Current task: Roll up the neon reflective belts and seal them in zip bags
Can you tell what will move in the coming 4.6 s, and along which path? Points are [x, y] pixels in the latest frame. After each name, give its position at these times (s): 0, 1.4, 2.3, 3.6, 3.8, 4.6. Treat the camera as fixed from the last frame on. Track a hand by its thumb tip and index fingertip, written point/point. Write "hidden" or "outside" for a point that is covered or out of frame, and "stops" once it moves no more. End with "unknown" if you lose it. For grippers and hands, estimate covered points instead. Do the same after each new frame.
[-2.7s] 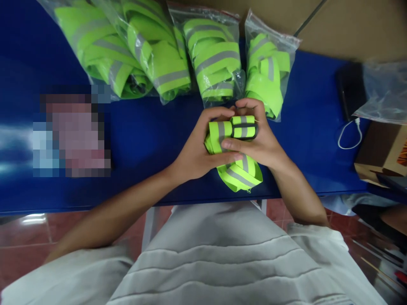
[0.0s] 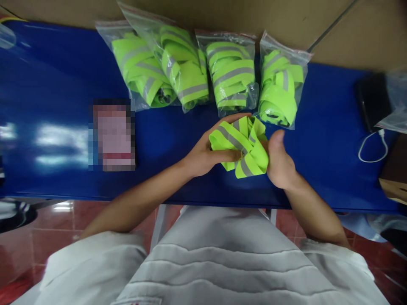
neon green reflective belt: [242, 146] [239, 135] [240, 144] outside outside [275, 185]
clear plastic zip bag: [396, 106] [396, 106] [396, 106] [396, 106] outside [228, 153]
left hand: [244, 158]/[248, 115] [242, 154]/[253, 116] [249, 167]/[252, 120] [256, 160]/[262, 159] [253, 164]/[265, 160] [253, 196]/[278, 134]
right hand: [268, 133]/[247, 169] [240, 153]/[249, 159] [244, 155]/[240, 118] unknown

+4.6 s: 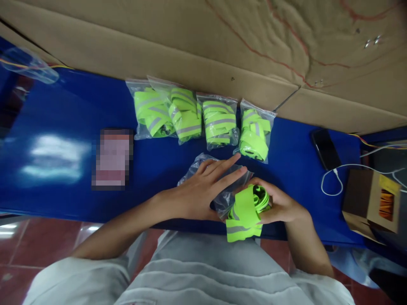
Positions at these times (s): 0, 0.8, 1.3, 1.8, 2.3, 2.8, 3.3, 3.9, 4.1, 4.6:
neon green reflective belt: [247, 212] [243, 220] [255, 225] [248, 225] [245, 225] [240, 230] [242, 230] [246, 222] [239, 229] [241, 226]
clear plastic zip bag: [213, 180] [216, 183] [217, 188] [218, 187] [219, 184] [218, 187] [216, 186] [218, 189] [209, 189] [207, 187]
left hand: [229, 222]/[248, 169] [231, 226]/[244, 167] [229, 229]/[245, 171] [234, 232]/[246, 172] [232, 221]/[247, 169] [236, 227]/[248, 176] [235, 225]/[246, 175] [231, 237]/[247, 175] [223, 235]/[246, 184] [219, 207]/[237, 183]
right hand: [256, 227]/[241, 193] [246, 234]/[240, 205] [254, 237]/[249, 207] [248, 239]/[242, 209] [244, 237]/[240, 208] [243, 242]/[238, 209] [244, 243]/[238, 212] [247, 239]/[240, 206] [243, 243]/[232, 217] [247, 241]/[233, 213]

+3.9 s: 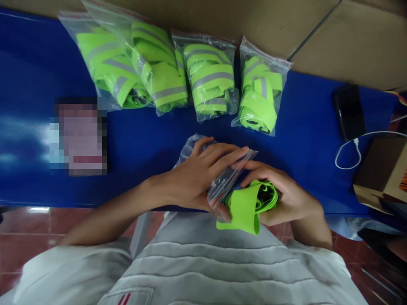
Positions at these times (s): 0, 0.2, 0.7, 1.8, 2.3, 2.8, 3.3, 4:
neon green reflective belt: [248, 206] [240, 212] [242, 208] [249, 153] [251, 149] [250, 152] [250, 145] [249, 151]
clear plastic zip bag: [214, 169] [204, 170] [201, 168] [200, 157] [204, 155] [207, 161] [208, 156] [205, 158]
left hand: [230, 223]/[249, 151] [222, 217]/[247, 162] [216, 188]/[237, 162] [237, 177]/[237, 133] [237, 174]/[238, 132] [240, 179]/[237, 132] [245, 170]/[231, 124] [236, 179]/[239, 136]
right hand: [249, 223]/[240, 188] [244, 224]/[231, 199] [249, 223]/[232, 195] [237, 163]/[256, 148] [245, 153]/[255, 136] [240, 162]/[255, 140] [239, 152]/[255, 136] [241, 161]/[253, 137]

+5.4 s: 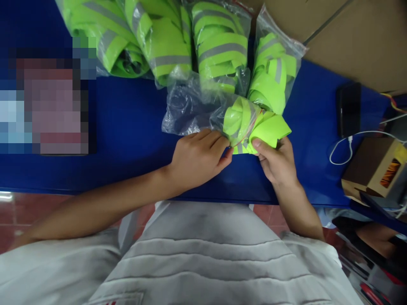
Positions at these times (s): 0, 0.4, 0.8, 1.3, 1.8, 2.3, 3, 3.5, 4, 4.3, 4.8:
neon green reflective belt: [254, 127] [254, 125] [263, 122] [250, 140] [238, 137] [215, 134] [226, 174] [231, 166] [231, 175] [226, 185] [220, 190]
clear plastic zip bag: [211, 110] [212, 110] [216, 95] [204, 123] [206, 126] [208, 136] [236, 178] [236, 158] [235, 167] [228, 177] [223, 181]
left hand: [229, 147]/[222, 150] [229, 151]/[226, 158] [236, 157]/[252, 139] [239, 153]/[251, 128] [244, 158]/[253, 120] [243, 162]/[257, 138] [232, 205]/[275, 161] [247, 166]/[248, 121] [247, 170]/[252, 135] [249, 171]/[252, 144] [249, 167]/[252, 143]
right hand: [252, 140]/[259, 124] [250, 133]/[254, 125] [256, 138]/[260, 122] [235, 150]/[242, 133] [236, 155]/[241, 149] [247, 157]/[242, 155] [255, 200]/[279, 150] [249, 169]/[265, 149] [245, 171]/[253, 141] [241, 175]/[237, 160] [238, 187]/[231, 154]

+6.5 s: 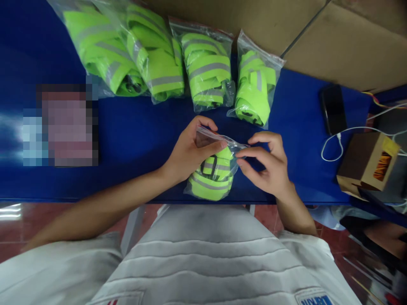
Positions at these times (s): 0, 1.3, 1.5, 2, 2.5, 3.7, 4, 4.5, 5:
neon green reflective belt: [213, 174] [213, 176] [213, 176] [215, 178] [215, 181] [212, 179] [213, 179] [213, 181] [221, 176]
clear plastic zip bag: [214, 165] [216, 168] [216, 168] [215, 170] [217, 172] [214, 170] [214, 171] [215, 173] [223, 168]
left hand: [229, 144]/[214, 132] [228, 142]/[222, 132] [228, 143]/[222, 133] [229, 145]/[225, 135] [233, 154]/[229, 138] [233, 153]/[225, 134] [233, 154]/[225, 134] [234, 157]/[228, 137] [228, 137]/[225, 142]
right hand: [240, 160]/[239, 155] [250, 159]/[251, 158] [250, 158]/[253, 161] [246, 159]/[242, 153] [246, 163]/[254, 161] [247, 162]/[252, 162] [245, 161]/[244, 158] [238, 160]/[240, 162] [250, 157]/[256, 161]

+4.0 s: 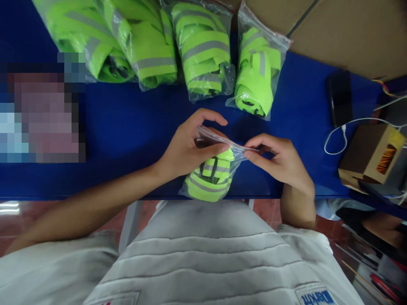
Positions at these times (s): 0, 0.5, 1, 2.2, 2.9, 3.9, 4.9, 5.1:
neon green reflective belt: [211, 175] [211, 177] [219, 171] [215, 178] [217, 177] [214, 181] [223, 180] [223, 180]
clear plastic zip bag: [212, 166] [214, 168] [222, 163] [217, 171] [219, 170] [216, 173] [223, 175] [224, 176]
left hand: [232, 148]/[224, 126] [233, 151]/[226, 129] [227, 129]/[223, 134] [234, 149]/[226, 151] [233, 144]/[224, 144] [235, 154]/[230, 153] [229, 147]/[236, 150] [224, 151]/[236, 149]
right hand: [245, 155]/[245, 152] [238, 154]/[240, 156] [250, 150]/[256, 155] [238, 158]/[242, 160] [241, 155]/[246, 157] [233, 160]/[235, 158] [248, 161]/[250, 158] [249, 161]/[250, 157]

